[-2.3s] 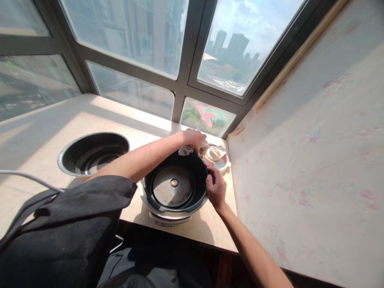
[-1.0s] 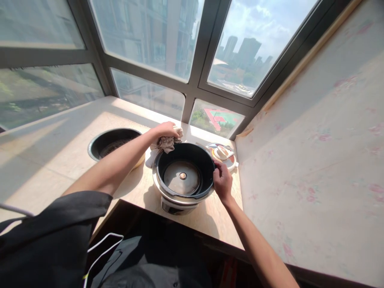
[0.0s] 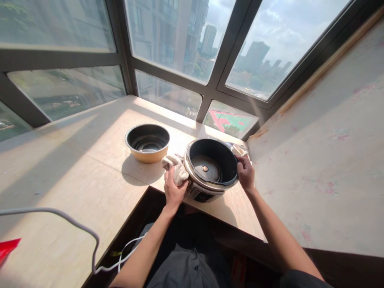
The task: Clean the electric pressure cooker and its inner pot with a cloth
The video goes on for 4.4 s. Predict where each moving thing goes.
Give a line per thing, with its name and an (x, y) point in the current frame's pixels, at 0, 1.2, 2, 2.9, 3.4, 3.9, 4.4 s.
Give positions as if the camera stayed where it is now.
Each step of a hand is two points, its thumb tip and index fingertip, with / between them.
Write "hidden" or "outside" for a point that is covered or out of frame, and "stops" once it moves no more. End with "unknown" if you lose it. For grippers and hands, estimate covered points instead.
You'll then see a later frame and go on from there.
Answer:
electric pressure cooker body: (210, 169) (207, 168) (211, 169) (214, 169) (214, 169) (213, 166) (209, 161)
stained beige cloth: (176, 169) (174, 161) (190, 193) (248, 198) (243, 195) (231, 193) (234, 186)
left hand: (184, 179)/(175, 165) (179, 166)/(172, 160) (196, 202)/(185, 188) (258, 224)/(256, 200) (238, 212)/(234, 191) (204, 171)/(190, 157) (195, 160)/(188, 144)
right hand: (240, 163)/(236, 157) (240, 164)/(236, 160) (240, 163)/(235, 160) (266, 216)/(248, 199) (249, 191)/(244, 188) (230, 186)/(230, 180) (236, 181)/(237, 174)

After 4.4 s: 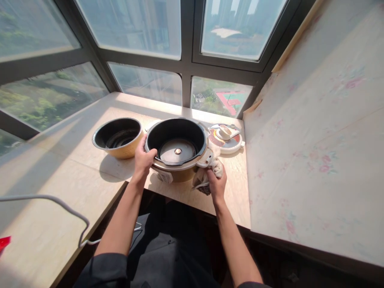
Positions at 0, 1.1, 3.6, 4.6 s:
electric pressure cooker body: (178, 150) (174, 149) (172, 154) (172, 155)
stained beige cloth: (208, 174) (215, 150) (194, 212) (203, 182)
left hand: (156, 151)/(149, 134) (147, 141)/(152, 127) (142, 144)/(138, 129) (160, 172)/(134, 161)
right hand: (208, 168)/(213, 160) (216, 149)/(218, 145) (200, 193)/(198, 186) (203, 177)/(203, 172)

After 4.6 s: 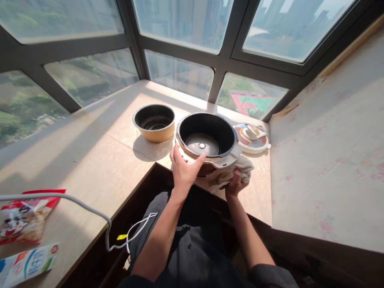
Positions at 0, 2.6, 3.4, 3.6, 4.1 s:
stained beige cloth: (233, 173) hidden hidden hidden (227, 179)
left hand: (204, 154)/(178, 141) (189, 130)/(195, 119) (184, 126)/(182, 118) (196, 150)/(179, 138) (196, 145)/(180, 133)

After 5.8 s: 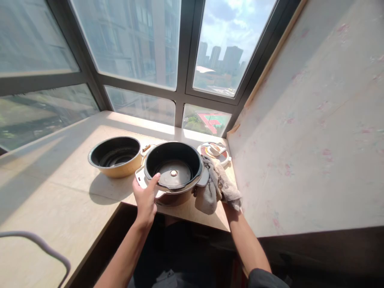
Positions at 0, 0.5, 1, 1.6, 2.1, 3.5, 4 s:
electric pressure cooker body: (173, 172) (180, 172) (181, 168) (177, 167) (178, 166) (174, 165) (172, 164)
stained beige cloth: hidden hidden (208, 210) (205, 189) (204, 184) (194, 193) (227, 190)
left hand: (159, 175)/(147, 171) (160, 173)/(152, 167) (159, 160)/(157, 155) (156, 156)/(149, 151) (176, 172)/(152, 161) (164, 175)/(143, 161) (162, 174)/(145, 159)

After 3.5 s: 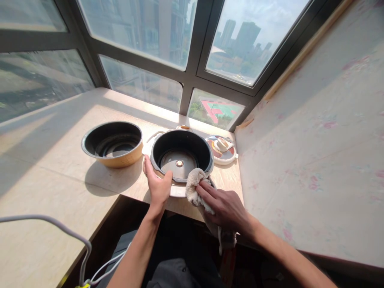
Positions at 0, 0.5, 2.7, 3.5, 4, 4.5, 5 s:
electric pressure cooker body: (181, 162) (178, 160) (180, 177) (191, 182) stops
stained beige cloth: (202, 196) (238, 195) hidden (254, 206) (254, 207) (255, 208) (206, 219)
left hand: (170, 173)/(146, 154) (167, 171)/(147, 152) (159, 155)/(162, 143) (168, 154)/(173, 143) (170, 152)/(175, 140) (166, 151)/(159, 140) (165, 164)/(158, 151)
right hand: (205, 206)/(195, 187) (228, 177)/(223, 168) unknown

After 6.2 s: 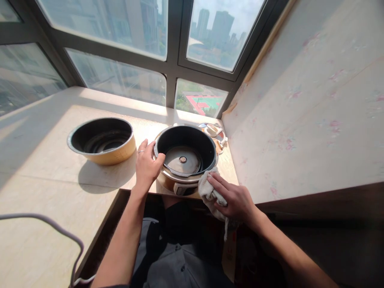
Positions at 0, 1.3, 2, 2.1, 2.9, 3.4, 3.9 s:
stained beige cloth: (213, 194) (167, 201) (151, 203) (159, 206) (152, 194) (225, 179) (227, 175)
left hand: (161, 153)/(156, 142) (143, 151)/(152, 145) (121, 178)/(129, 173) (129, 182)/(136, 173) (134, 179)/(128, 166) (148, 171)/(134, 157) (168, 158)/(141, 148)
right hand: (219, 197)/(208, 176) (166, 209)/(163, 189) (159, 200)/(153, 176) (169, 205)/(159, 179) (144, 181)/(140, 168) (242, 160)/(236, 149) (228, 164)/(229, 158)

